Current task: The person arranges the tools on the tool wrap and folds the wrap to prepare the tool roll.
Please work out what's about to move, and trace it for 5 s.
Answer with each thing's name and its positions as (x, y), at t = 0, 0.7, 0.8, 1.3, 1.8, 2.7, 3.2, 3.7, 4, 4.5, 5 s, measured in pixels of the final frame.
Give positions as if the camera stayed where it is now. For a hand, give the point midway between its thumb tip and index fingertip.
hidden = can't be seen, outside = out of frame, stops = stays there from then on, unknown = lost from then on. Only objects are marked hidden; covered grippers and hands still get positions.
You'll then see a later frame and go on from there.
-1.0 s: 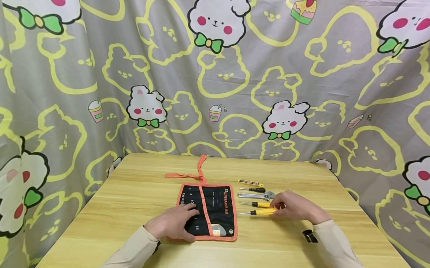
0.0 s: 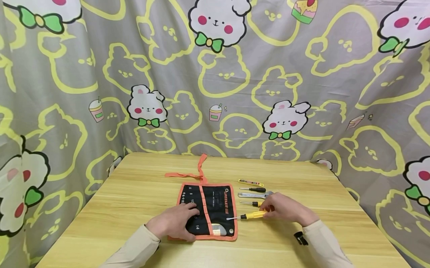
yellow-handled screwdriver: (251, 216) (241, 216) (240, 216) (236, 217) (230, 218) (226, 218) (222, 218) (221, 218) (219, 218) stops
right hand: (262, 218) (253, 219) (252, 219) (248, 220) (243, 223) (238, 223) (234, 223) (233, 223) stops

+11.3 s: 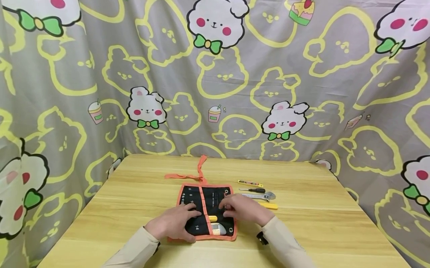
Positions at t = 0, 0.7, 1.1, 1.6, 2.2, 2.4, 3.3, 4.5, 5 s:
yellow-handled screwdriver: (265, 205) (265, 205) (265, 205) (261, 206) (260, 204) (258, 204) (238, 207) (227, 210) (224, 210)
right hand: (221, 214) (256, 201) (267, 205) (270, 210) (268, 208) (266, 207) (246, 209) (234, 209) (230, 209)

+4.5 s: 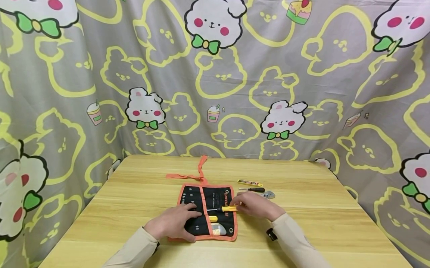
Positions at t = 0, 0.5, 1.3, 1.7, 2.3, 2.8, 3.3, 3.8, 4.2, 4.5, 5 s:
yellow-handled screwdriver: (226, 209) (223, 210) (219, 210) (219, 210) (217, 210) stops

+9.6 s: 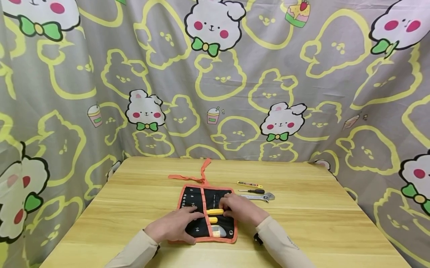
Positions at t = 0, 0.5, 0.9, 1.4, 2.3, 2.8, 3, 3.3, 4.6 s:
right hand: (222, 214) (220, 216) (217, 215) (217, 216) (230, 202) (250, 194) (256, 194) (260, 198) (267, 205)

